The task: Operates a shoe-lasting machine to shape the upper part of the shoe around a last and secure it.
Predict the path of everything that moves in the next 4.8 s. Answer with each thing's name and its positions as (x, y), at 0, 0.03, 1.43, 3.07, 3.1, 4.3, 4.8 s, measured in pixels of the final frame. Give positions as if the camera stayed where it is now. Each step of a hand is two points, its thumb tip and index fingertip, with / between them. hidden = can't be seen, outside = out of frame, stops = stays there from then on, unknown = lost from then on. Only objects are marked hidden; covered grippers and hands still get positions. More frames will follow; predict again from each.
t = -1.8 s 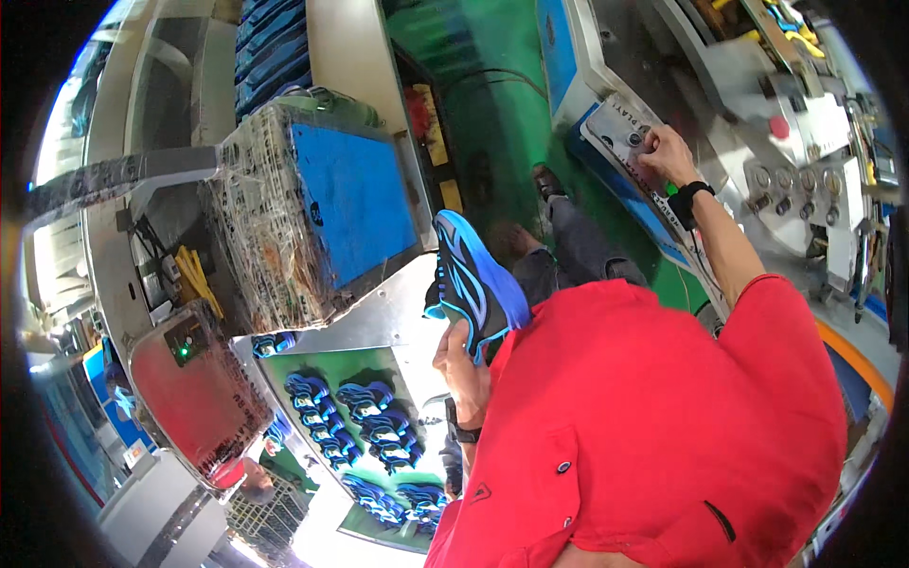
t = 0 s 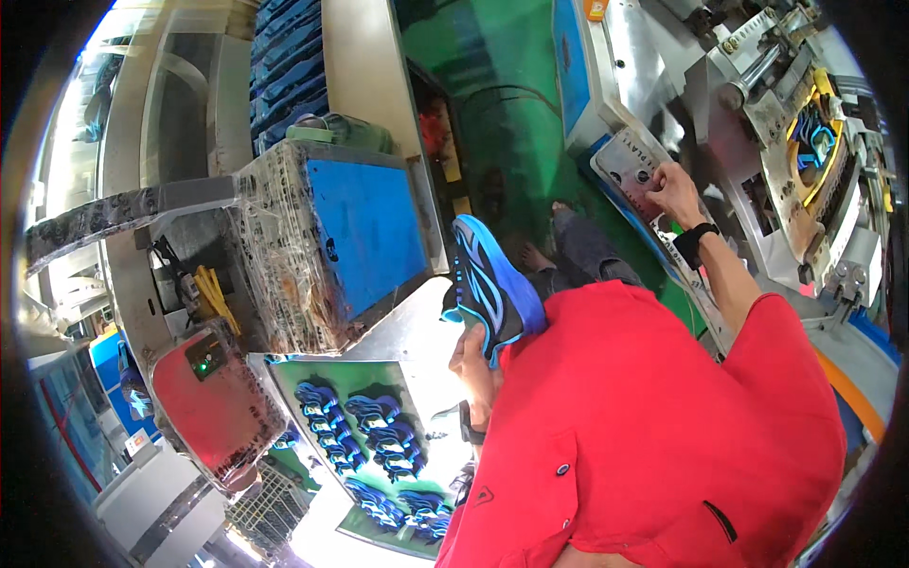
black and blue sneaker: (493, 290) (493, 288) (498, 263) (496, 254) (496, 253) (390, 393) (368, 386)
left hand: (477, 329)/(481, 321) (477, 328)/(481, 321) (491, 302)/(487, 295) (484, 288)/(486, 282) (483, 287)/(485, 281) (400, 416)/(407, 414) (381, 391)/(384, 397)
right hand: (651, 194)/(661, 181) (651, 194)/(661, 181) (646, 199)/(653, 185) (647, 195)/(654, 184) (647, 195)/(654, 184) (110, 290)/(104, 288) unknown

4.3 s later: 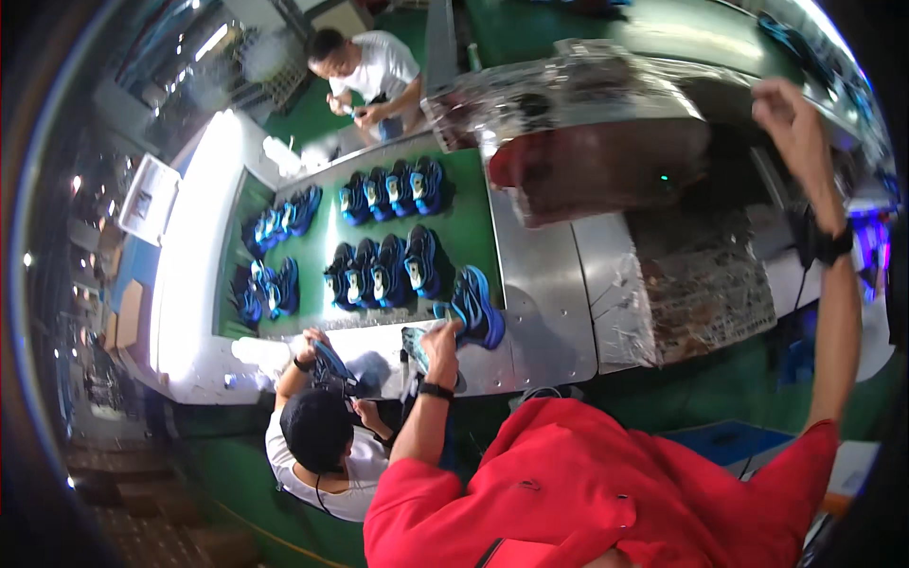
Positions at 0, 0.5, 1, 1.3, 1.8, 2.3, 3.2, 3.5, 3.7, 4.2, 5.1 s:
black and blue sneaker: (473, 307) (456, 262) (450, 255) (431, 259) stops
black and blue sneaker: (793, 50) (793, 50) (745, 21) (699, 1) (793, 485) outside outside outside outside hidden hidden
black and blue sneaker: hidden hidden hidden hidden outside outside outside (729, 539) (717, 501) (631, 508) (461, 227)
left hand: (457, 324)/(457, 330) (456, 280)/(445, 281) (457, 275)/(442, 269) (567, 317)/(576, 293) (725, 519)/(760, 476) outside outside (721, 516)/(733, 505) (674, 489)/(694, 482) (592, 486)/(593, 476) (458, 238)/(456, 242)

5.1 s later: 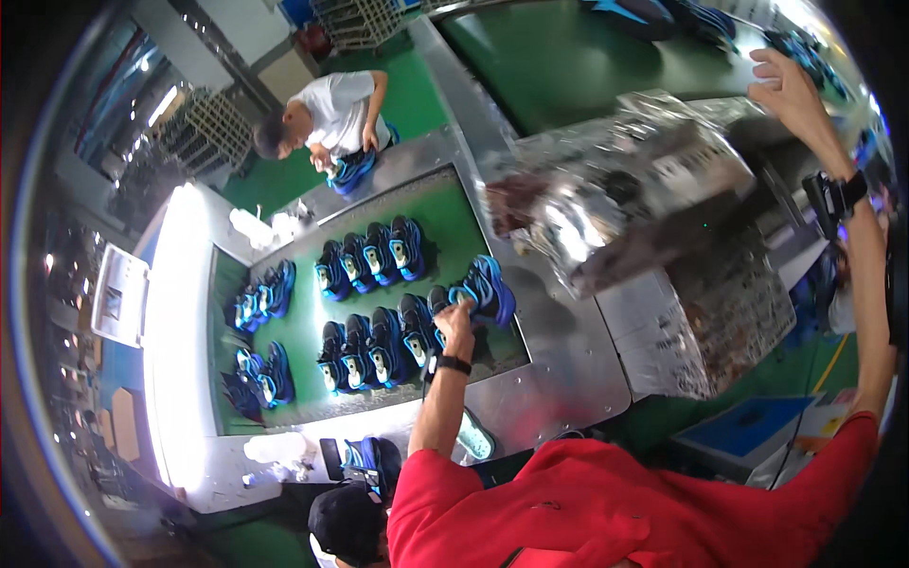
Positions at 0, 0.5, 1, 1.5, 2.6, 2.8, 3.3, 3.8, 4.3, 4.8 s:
black and blue sneaker: (480, 294) (455, 221) (452, 228) stops
black and blue sneaker: (628, 14) (621, 6) (609, 5) (801, 319) hidden hidden hidden outside stops
black and blue sneaker: hidden hidden hidden hidden outside outside outside (757, 485) (676, 496) (568, 404)
left hand: (471, 301)/(468, 304) (460, 231)/(449, 234) (550, 316)/(559, 320) (795, 299)/(821, 363) outside outside (757, 560)/(755, 555) (734, 501)/(746, 491) (656, 506)/(654, 497) (549, 417)/(545, 413)
right hand: (756, 83)/(755, 55) (618, 25)/(631, 14) (655, 25)/outside unknown

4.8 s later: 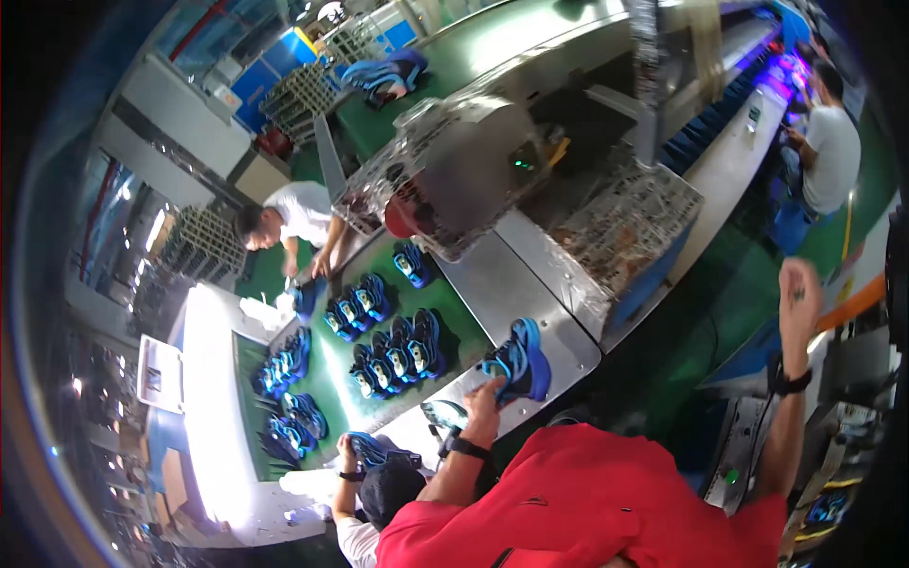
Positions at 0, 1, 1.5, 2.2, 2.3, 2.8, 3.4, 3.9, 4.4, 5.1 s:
black and blue sneaker: (517, 364) (420, 235) hidden hidden hidden hidden hidden hidden (435, 243) (435, 243)
black and blue sneaker: (384, 75) (381, 89) (401, 54) (785, 297) (807, 347) hidden hidden (815, 508) hidden hidden
black and blue sneaker: hidden hidden hidden hidden hidden hidden hidden (840, 464) (768, 417) (513, 373)
left hand: (501, 378)/(501, 377) (436, 246)/(427, 248) (467, 263)/(466, 266) (749, 301)/(769, 290) (786, 356)/(796, 341) (796, 542)/(800, 527) (820, 503)/(819, 498) (811, 434)/(806, 433) (713, 416)/(707, 408) (498, 385)/(491, 385)
right hand: (786, 274)/(789, 268) (365, 96)/(362, 80) (373, 34)/outside (837, 315)/(828, 288) (834, 400)/(840, 375) unknown

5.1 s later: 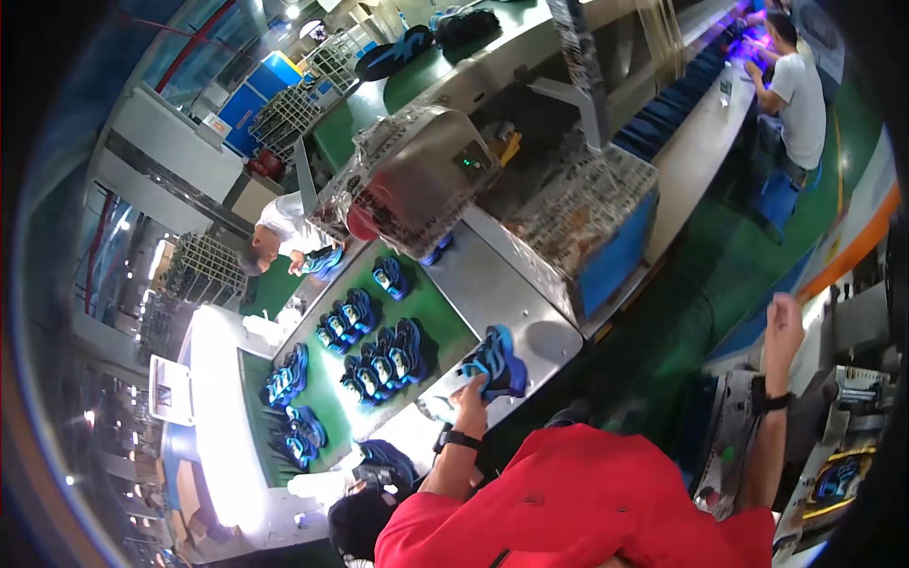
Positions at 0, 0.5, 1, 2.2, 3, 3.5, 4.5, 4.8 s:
black and blue sneaker: (493, 364) (423, 323) (422, 318) hidden hidden hidden (424, 338) (424, 338)
black and blue sneaker: (393, 54) (393, 54) (387, 80) (823, 396) hidden hidden (838, 484) (838, 484)
black and blue sneaker: hidden hidden hidden hidden hidden hidden (637, 429) (513, 385)
left hand: (482, 377)/(477, 378) (436, 339)/(431, 347) (438, 336)/(433, 341) (781, 388)/(800, 355) (825, 490)/(829, 479) (815, 448)/(810, 443) (592, 432)/(591, 428) (499, 392)/(497, 394)

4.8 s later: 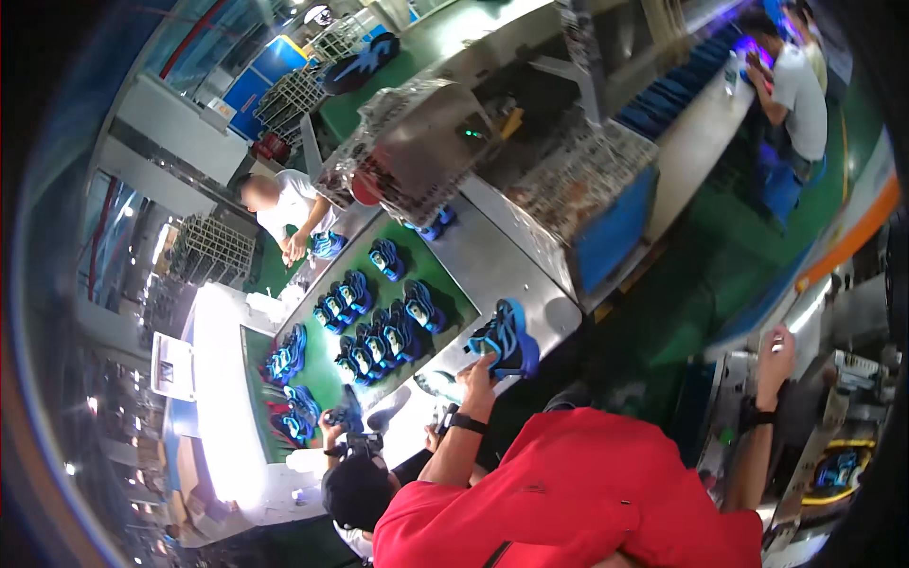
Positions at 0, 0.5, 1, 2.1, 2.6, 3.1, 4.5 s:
black and blue sneaker: (504, 341) (435, 287) (438, 286) hidden hidden hidden (513, 328)
black and blue sneaker: (361, 64) (361, 64) (375, 56) (618, 185) (795, 477) outside (833, 471)
black and blue sneaker: hidden hidden hidden hidden hidden (839, 484) (738, 373)
left hand: (492, 353)/(491, 356) (448, 300)/(442, 305) (454, 299)/(446, 306) (561, 169)/(646, 198) (787, 478)/(806, 450) (821, 484)/(826, 468) (663, 375)/(664, 370)
right hand: (771, 334)/(775, 328) (402, 26)/(388, 17) (347, 81)/(343, 68) (678, 64)/(669, 61) (780, 509)/(800, 512) unknown

